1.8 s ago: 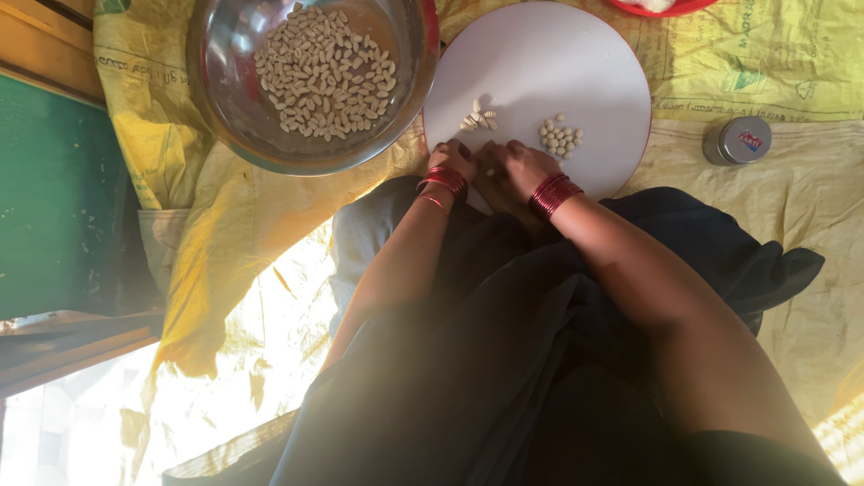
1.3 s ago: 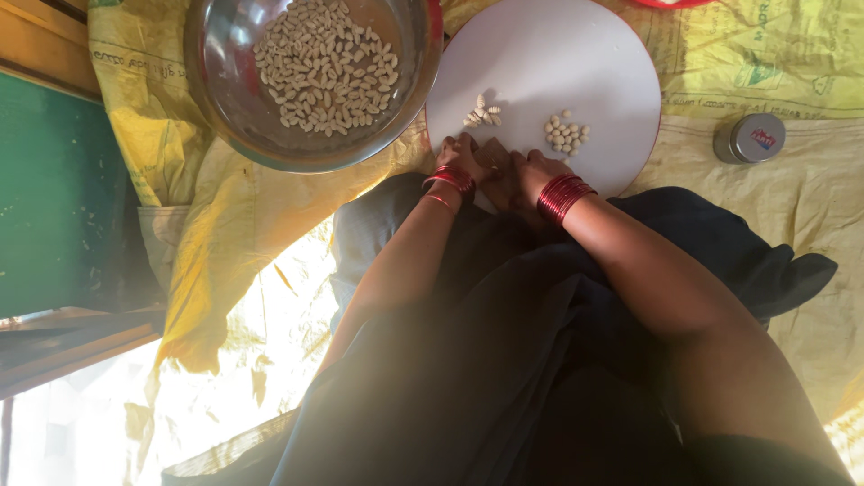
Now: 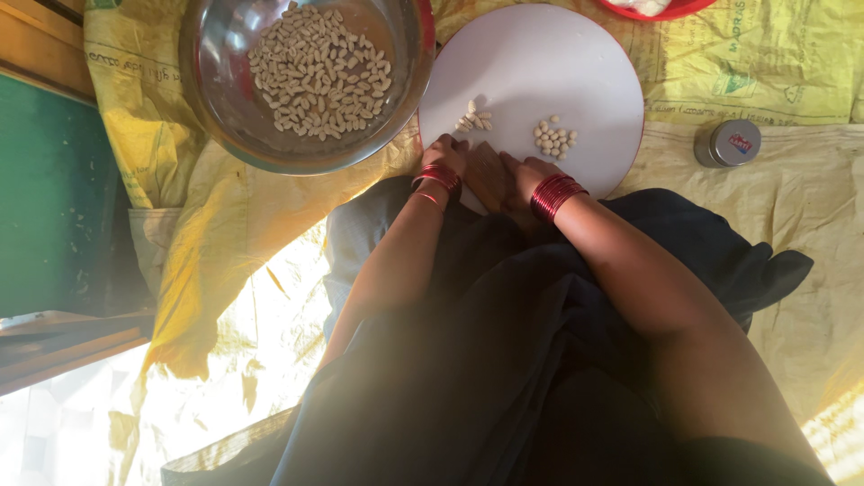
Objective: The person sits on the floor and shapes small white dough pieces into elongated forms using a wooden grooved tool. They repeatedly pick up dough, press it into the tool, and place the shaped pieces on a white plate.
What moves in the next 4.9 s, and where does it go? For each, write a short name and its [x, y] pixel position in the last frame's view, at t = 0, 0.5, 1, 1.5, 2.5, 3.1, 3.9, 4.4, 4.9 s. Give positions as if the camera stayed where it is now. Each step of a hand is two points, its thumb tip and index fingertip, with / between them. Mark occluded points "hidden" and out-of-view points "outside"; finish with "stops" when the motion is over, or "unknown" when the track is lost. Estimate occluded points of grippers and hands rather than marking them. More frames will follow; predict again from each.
left hand: [466, 142]/[454, 144] [458, 144]/[460, 127] [458, 140]/[458, 134] [469, 164]/[462, 152] [497, 171]/[463, 148] [480, 153]/[466, 150] [464, 141]/[456, 146] [465, 147]/[458, 148] [475, 148]/[461, 152]
right hand: [504, 210]/[502, 151] [540, 163]/[547, 135] [544, 149]/[543, 138] [504, 163]/[494, 163] [504, 205]/[513, 161] [504, 207]/[511, 157] [536, 168]/[542, 142] [550, 161]/[556, 154] [500, 170]/[490, 163]

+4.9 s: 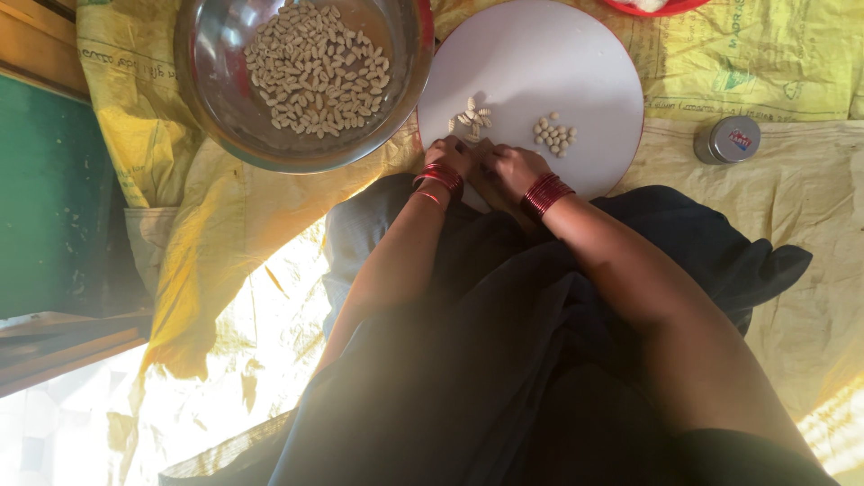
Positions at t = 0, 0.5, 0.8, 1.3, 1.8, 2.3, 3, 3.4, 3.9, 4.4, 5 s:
small white dough piece: hidden hidden [490, 170] [474, 155] [468, 138] hidden hidden hidden hidden hidden hidden
small white dough piece: hidden hidden hidden hidden hidden hidden hidden hidden [492, 168] [488, 166] [478, 156]
left hand: [473, 146]/[460, 150] [498, 171]/[460, 137] [494, 168]/[464, 140] [471, 142]/[463, 146] [456, 139]/[462, 140] [467, 152]/[476, 133] [464, 147]/[467, 144] [466, 149]/[465, 147] [491, 165]/[465, 146] [497, 172]/[467, 142] [475, 141]/[465, 144]
right hand: [498, 167]/[488, 160] [509, 205]/[515, 159] [510, 207]/[514, 144] [509, 208]/[512, 142] [510, 209]/[513, 142] [514, 207]/[515, 149] [538, 146]/[534, 144] [520, 152]/[508, 154] [506, 193]/[512, 156] [506, 200]/[513, 161] [503, 203]/[508, 157]

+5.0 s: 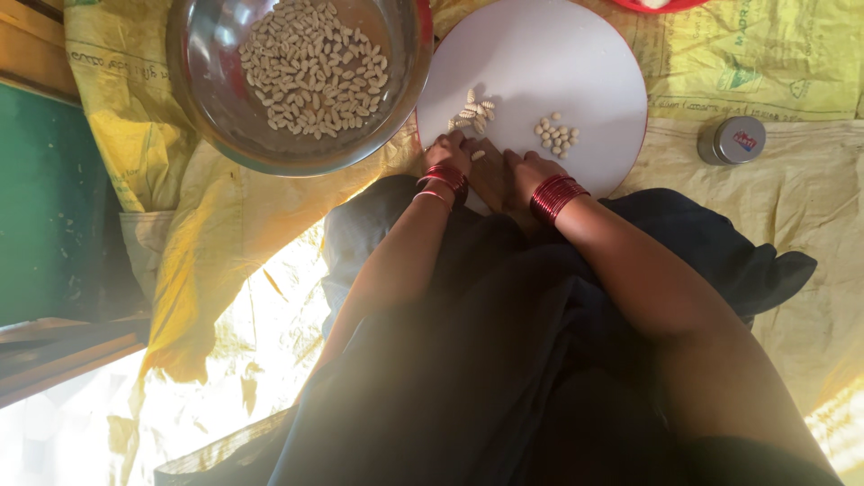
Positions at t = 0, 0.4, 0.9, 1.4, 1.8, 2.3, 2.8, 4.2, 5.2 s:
small white dough piece: [478, 155] [468, 134] hidden hidden hidden hidden hidden hidden hidden
small white dough piece: hidden hidden hidden hidden [488, 171] [486, 171] [484, 171] [459, 124] hidden
left hand: [475, 140]/[465, 143] [478, 145]/[468, 143] [462, 140]/[458, 137] [462, 142]/[460, 146] [484, 151]/[462, 152] [496, 175]/[463, 148] [489, 162]/[468, 142] [454, 136]/[452, 130] [466, 147]/[459, 145]
right hand: [503, 206]/[508, 158] [508, 208]/[510, 161] [545, 163]/[537, 152] [506, 161]/[500, 158] [506, 184]/[499, 146] [507, 209]/[513, 160] [506, 210]/[512, 151] [553, 134]/[552, 118] [496, 169]/[496, 165]

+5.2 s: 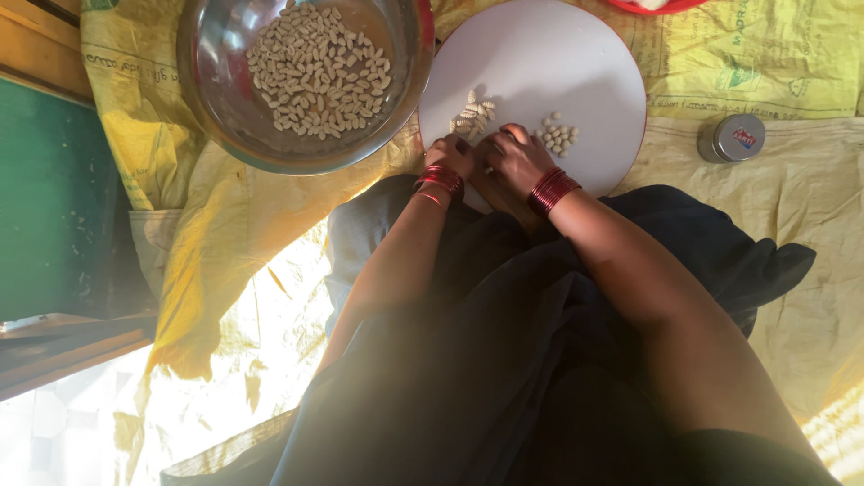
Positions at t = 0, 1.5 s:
right hand: [500, 168]/[500, 164] [510, 213]/[517, 140]

